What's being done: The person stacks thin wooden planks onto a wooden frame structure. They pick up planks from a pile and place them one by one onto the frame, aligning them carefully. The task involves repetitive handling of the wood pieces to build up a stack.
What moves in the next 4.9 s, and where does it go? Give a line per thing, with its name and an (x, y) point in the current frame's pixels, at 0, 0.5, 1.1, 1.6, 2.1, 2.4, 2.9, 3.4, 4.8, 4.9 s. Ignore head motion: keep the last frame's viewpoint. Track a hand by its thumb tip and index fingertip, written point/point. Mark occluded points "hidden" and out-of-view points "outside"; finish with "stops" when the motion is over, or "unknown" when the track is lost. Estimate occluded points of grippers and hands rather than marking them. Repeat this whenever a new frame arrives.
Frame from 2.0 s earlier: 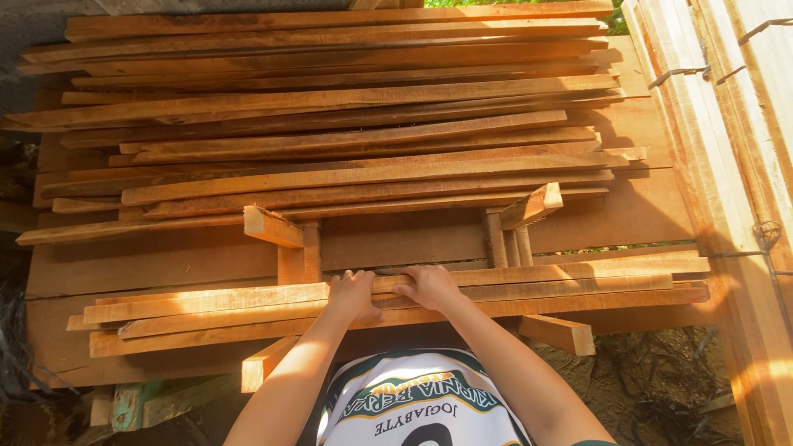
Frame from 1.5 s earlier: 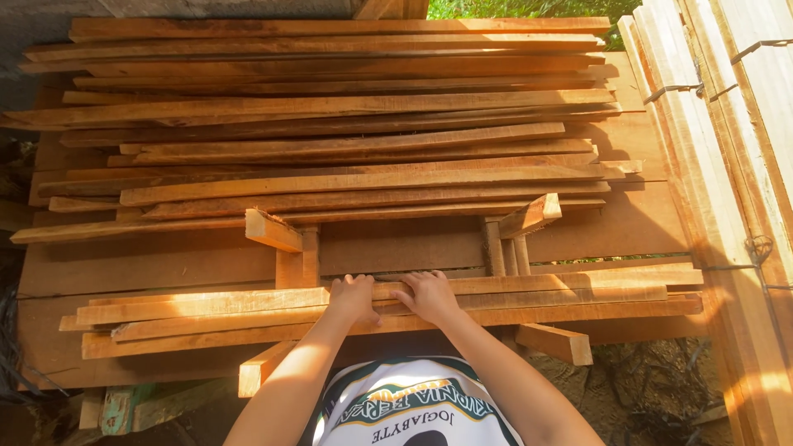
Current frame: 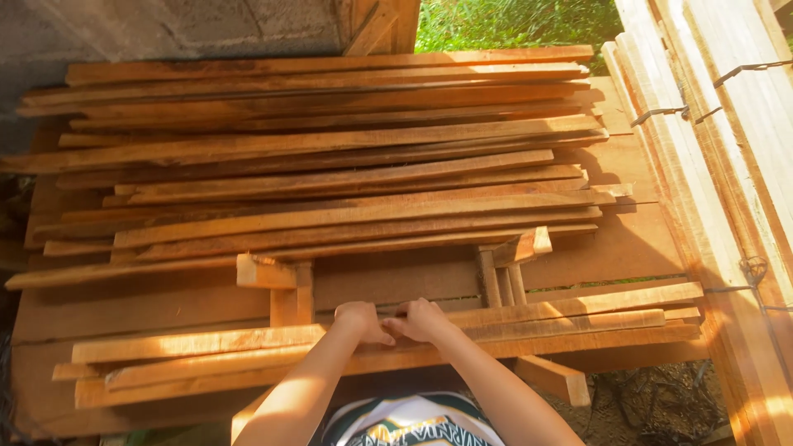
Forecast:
long pale thin wooden plank: hidden hidden hidden (338, 60) (345, 70) (348, 76) (351, 97) (357, 88) (377, 153) (384, 152)
reddish-orange wooden plank: (337, 63) (337, 63) (346, 65) (367, 146) (377, 158) stops
tapered golden-brown wooden plank: (332, 81) (332, 81) (346, 80) (367, 163) (370, 184) stops
left hand: (388, 346)/(365, 324) (332, 111)/(319, 96) (294, 76)/(281, 45) (311, 153)/(309, 134) (308, 91)/(289, 54) (310, 100)/(291, 69) (301, 116)/(290, 83) (294, 117)/(291, 74) (311, 169)/(303, 151) (313, 168)/(292, 164)
right hand: (385, 323)/(397, 320) (402, 112)/(411, 91) (407, 73)/(411, 42) (430, 157)/(431, 126) (399, 87)/(407, 48) (407, 65)/(409, 58) (407, 116)/(408, 79) (424, 101)/(420, 65) (447, 158)/(454, 145) (463, 156)/(471, 138)

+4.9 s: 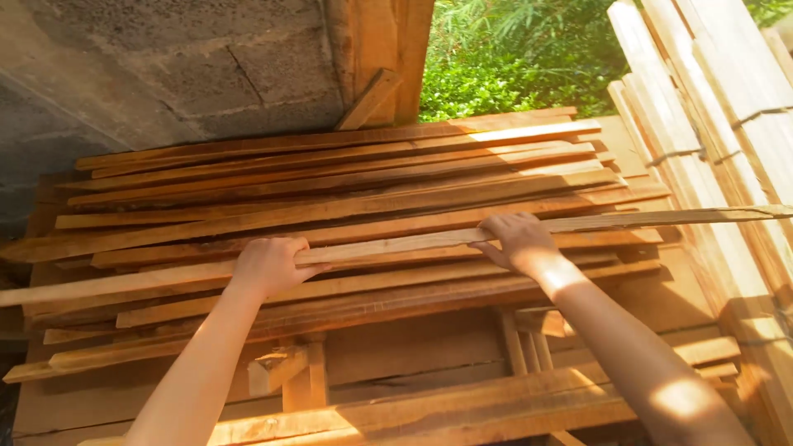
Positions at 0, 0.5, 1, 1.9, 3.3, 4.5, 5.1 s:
long pale thin wooden plank: (394, 247) (406, 359) (409, 427) (412, 437) outside stops
left hand: (321, 268)/(300, 260) (373, 388)/(343, 372) outside/(370, 425) outside/(366, 411) outside/(403, 406) outside/(404, 411) (424, 439)/(406, 406)
right hand: (476, 245)/(483, 227) (450, 370)/(466, 347) outside/(448, 418) outside/(437, 435) outside outside outside

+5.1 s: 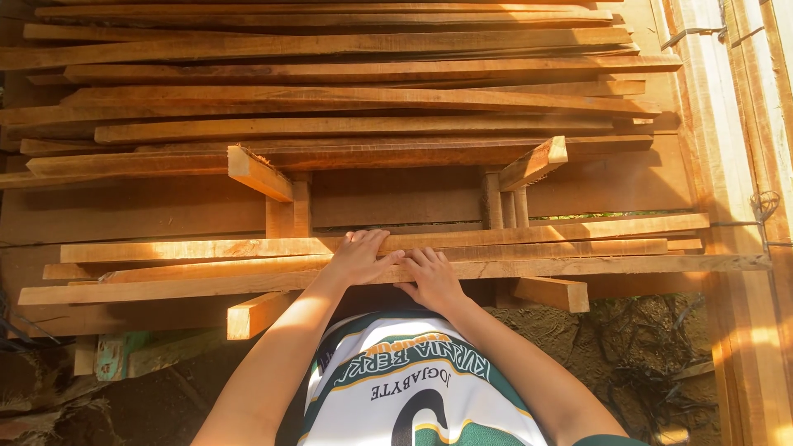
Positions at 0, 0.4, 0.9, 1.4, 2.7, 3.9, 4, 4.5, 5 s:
long pale thin wooden plank: (394, 274) (397, 272) (392, 223) (385, 217) (399, 214) stops
tapered golden-brown wooden plank: (363, 97) (363, 97) (363, 97) (363, 97) (386, 108) (394, 281) stops
left hand: (401, 250)/(386, 233) (401, 246)/(386, 233) (380, 233)/(379, 224) (383, 207)/(369, 214) (346, 138)/(324, 113) (367, 296)/(362, 275) (364, 297)/(360, 275) (366, 296)/(359, 277) (371, 295)/(362, 274)
right hand: (398, 285)/(399, 263) (402, 286)/(403, 263) (403, 221)/(408, 215) (399, 203)/(400, 207) (432, 131)/(435, 98) (422, 292)/(423, 271) stops

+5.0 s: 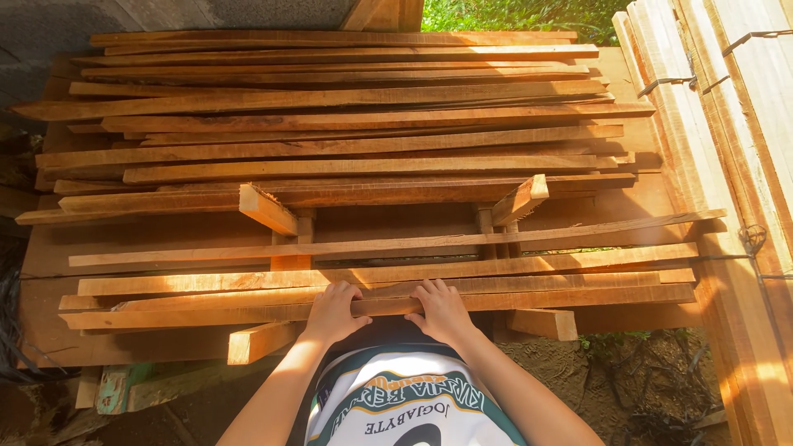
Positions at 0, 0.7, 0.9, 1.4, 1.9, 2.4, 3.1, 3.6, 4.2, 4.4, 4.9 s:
left hand: (367, 321)/(359, 301) (369, 321)/(358, 302) (370, 323)/(359, 305) (373, 324)/(359, 306) (369, 325)/(361, 301) (368, 322)/(359, 303) (383, 303)/(367, 278) (393, 274)/(381, 264) (384, 274)/(377, 266) (383, 275)/(376, 267) (363, 246)/(351, 241)
right hand: (411, 318)/(414, 298) (409, 313)/(413, 297) (411, 319)/(413, 299) (410, 317)/(415, 298) (401, 317)/(405, 296) (399, 321)/(403, 304) (396, 319)/(399, 298) (398, 312)/(396, 295) (401, 273)/(414, 265) (402, 274)/(413, 266) (396, 239)/(413, 238)

